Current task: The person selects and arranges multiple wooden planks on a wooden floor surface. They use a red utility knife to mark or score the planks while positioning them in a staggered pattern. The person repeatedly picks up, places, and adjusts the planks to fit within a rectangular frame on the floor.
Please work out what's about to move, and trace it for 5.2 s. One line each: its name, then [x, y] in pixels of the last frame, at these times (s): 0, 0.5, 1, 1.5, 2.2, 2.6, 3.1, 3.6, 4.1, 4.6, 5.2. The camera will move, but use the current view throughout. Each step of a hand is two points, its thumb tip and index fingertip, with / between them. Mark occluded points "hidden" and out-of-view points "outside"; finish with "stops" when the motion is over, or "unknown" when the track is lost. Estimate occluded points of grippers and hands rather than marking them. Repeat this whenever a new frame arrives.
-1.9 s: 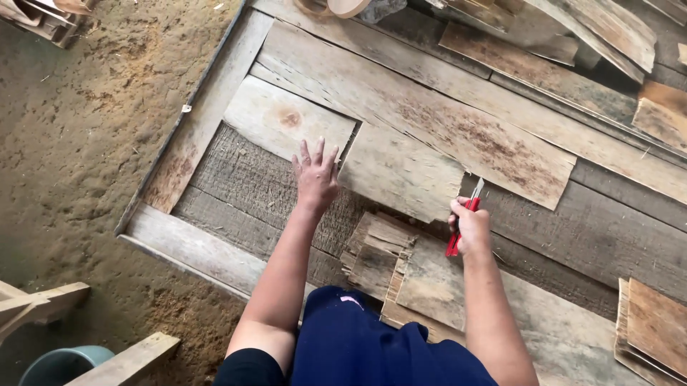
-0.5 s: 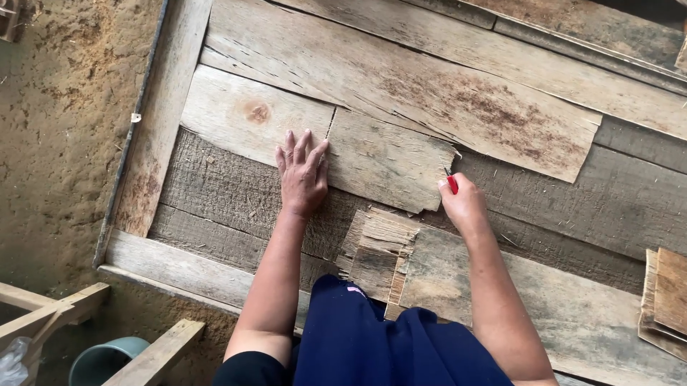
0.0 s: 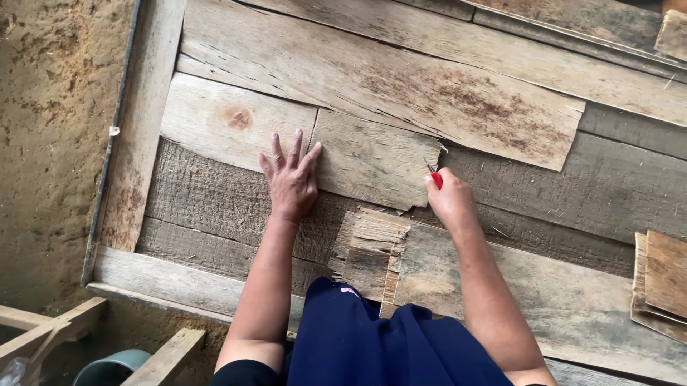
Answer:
red utility knife: [437, 180] [436, 175] [432, 180] [464, 195] [440, 186] [438, 194] [449, 176] [444, 158] [429, 204] [441, 242] [512, 271]
left hand: [310, 168]/[322, 145] [352, 169]/[344, 146] [373, 176]/[360, 140] [385, 183]/[411, 159] [403, 187]/[422, 156] [407, 186]/[422, 157] [409, 190]/[422, 159] [406, 193]/[419, 161] [402, 188]/[416, 156] [394, 176]/[413, 156] [409, 211]/[423, 181]
right hand: [427, 186]/[433, 192] [426, 181]/[436, 168] [421, 189]/[430, 156] [455, 174]/[465, 173] [435, 166]/[442, 166] [430, 178]/[439, 176] [448, 185]/[452, 183] [439, 163]/[441, 152] [424, 215]/[427, 203] [424, 235]/[418, 229] [513, 278]/[515, 269]

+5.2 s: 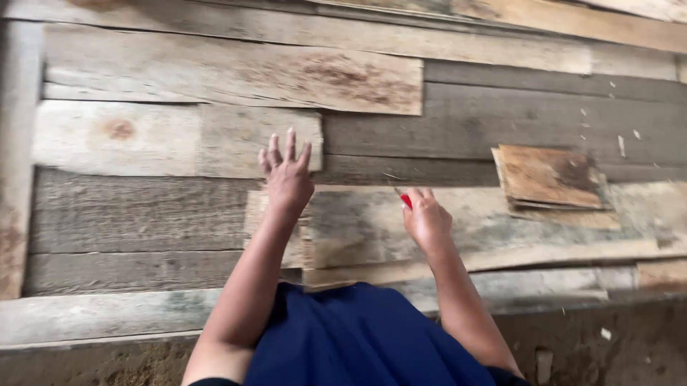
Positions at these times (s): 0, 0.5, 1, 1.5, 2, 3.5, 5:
red utility knife: [407, 200] [521, 199] [582, 179] [446, 268] [395, 284] [521, 252] [560, 146]
stack of short brown veneer pieces: [552, 182] [559, 178] [467, 184] [340, 192] [194, 229] stops
long gray-green stained plank: [507, 227] [518, 224] [513, 227] [513, 227] [513, 227] [550, 194] [588, 109]
left hand: [308, 175]/[310, 144] [401, 261]/[409, 239] [442, 264]/[439, 241] [318, 256]/[321, 237] [288, 270]/[281, 266] [353, 239]/[332, 225] [484, 135]/[493, 111]
right hand: [409, 206]/[409, 199] [498, 197]/[519, 182] [569, 178]/[573, 177] [422, 273]/[405, 266] [389, 296]/[369, 281] [516, 227]/[519, 241] [565, 121]/[566, 121]

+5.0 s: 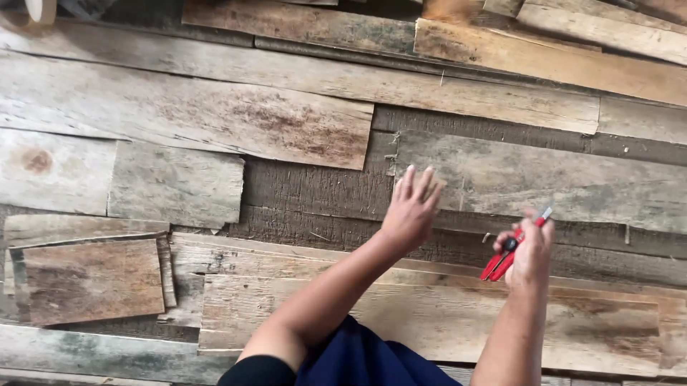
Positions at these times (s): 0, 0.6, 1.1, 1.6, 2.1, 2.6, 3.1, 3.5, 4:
red utility knife: [515, 244] [415, 177] [412, 176] [414, 210] [423, 216] [412, 181] [431, 201] [464, 223] [497, 234]
left hand: [430, 213]/[442, 188] [418, 197]/[423, 170] [388, 187]/[405, 159] [437, 193]/[457, 168] [452, 202]/[457, 168] [435, 193]/[449, 165] [438, 196]/[448, 166] [381, 192]/[391, 176] [405, 230]/[413, 215]
right hand: [523, 217]/[529, 213] [404, 151]/[414, 153] [397, 152]/[413, 149] [394, 183]/[414, 170] [402, 174]/[418, 169] [399, 151]/[411, 150] [416, 179]/[424, 172] [459, 199]/[457, 204] [503, 207]/[510, 217]

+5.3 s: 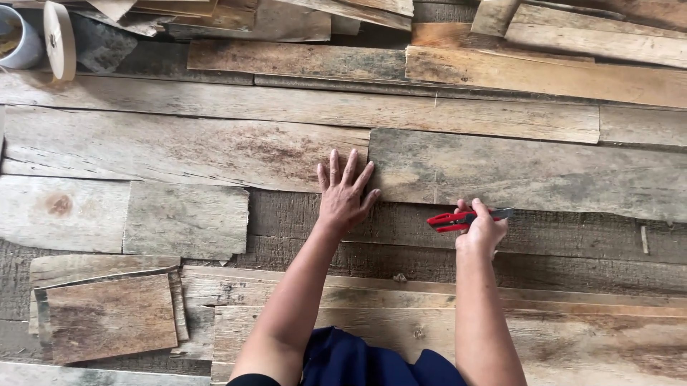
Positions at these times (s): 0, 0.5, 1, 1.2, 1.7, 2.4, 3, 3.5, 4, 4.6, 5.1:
red utility knife: [468, 219] [470, 227] [470, 227] [471, 227] [501, 225] [504, 227] [501, 231] [506, 215] [501, 225] [430, 202] [395, 195]
long gray-green stained plank: [574, 177] [579, 179] [584, 180] [585, 178] [576, 178] [572, 177] [587, 173] [587, 172] [589, 173] [564, 181] [564, 181]
right hand: [477, 202]/[493, 208] [483, 207]/[490, 212] [485, 206]/[500, 211] [486, 204]/[500, 210] [516, 207]/[535, 213] [517, 206]/[539, 212] [514, 195]/[526, 187] [504, 189]/[520, 181] [516, 200]/[517, 199] [416, 205]/[431, 193] [387, 202]/[395, 194]

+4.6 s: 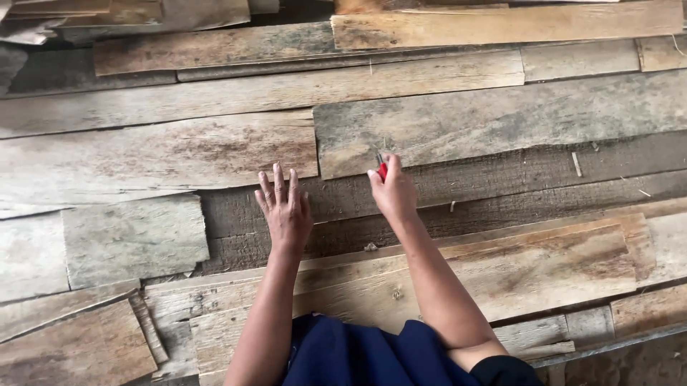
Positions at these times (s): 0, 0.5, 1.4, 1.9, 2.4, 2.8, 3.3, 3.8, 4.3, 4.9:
red utility knife: [382, 172] [347, 170] [326, 180] [353, 203] [382, 267] [391, 285] [446, 331] [444, 269] [425, 244] [416, 245]
long tan plank: [416, 295] [416, 295] [416, 295] [416, 295] [427, 293] [439, 295] [447, 255] [455, 208] [427, 191] [420, 190]
left hand: [305, 196]/[296, 172] [300, 201]/[297, 186] [302, 204]/[296, 185] [302, 206]/[298, 187] [310, 300]/[299, 279] [314, 317]/[301, 310] [309, 290]/[304, 282] [329, 235]/[331, 211] [269, 263]/[249, 234] [228, 251]/[215, 234]
right hand: [370, 176]/[382, 162] [341, 180]/[348, 170] [321, 193]/[325, 187] [347, 217]/[353, 210] [375, 283]/[378, 266] [384, 300]/[388, 282] [420, 316]/[430, 315] [438, 243]/[443, 247] [419, 222]/[423, 223] [410, 223]/[412, 226]

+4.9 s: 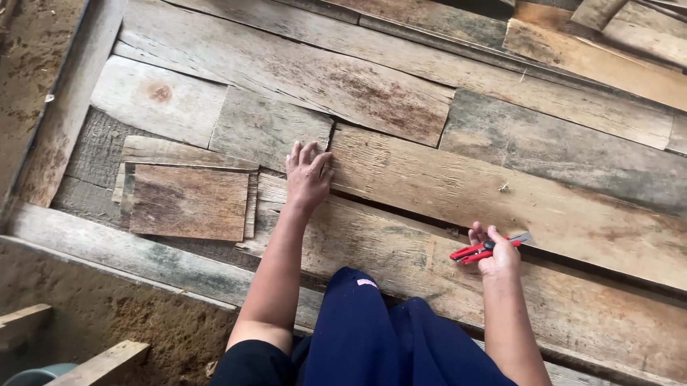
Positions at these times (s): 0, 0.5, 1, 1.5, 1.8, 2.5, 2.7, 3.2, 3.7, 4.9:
red utility knife: [488, 249] [486, 251] [505, 266] [502, 192] [490, 227] [485, 219] [483, 218] [483, 219] [457, 205] [332, 161]
left hand: [333, 175]/[331, 156] [331, 177]/[331, 155] [332, 178]/[331, 157] [330, 176]/[329, 155] [330, 177]/[325, 151] [328, 171]/[328, 152] [332, 172]/[328, 152] [325, 171]/[326, 152] [318, 160]/[318, 147] [279, 129]/[267, 100]
right hand: [491, 227]/[492, 231] [488, 231]/[490, 236] [504, 240]/[504, 241] [495, 193]/[502, 195] [471, 233]/[478, 233] [479, 224]/[483, 229] [478, 224]/[484, 229] [478, 224]/[484, 229] [443, 210]/[452, 211] [315, 176]/[327, 148]

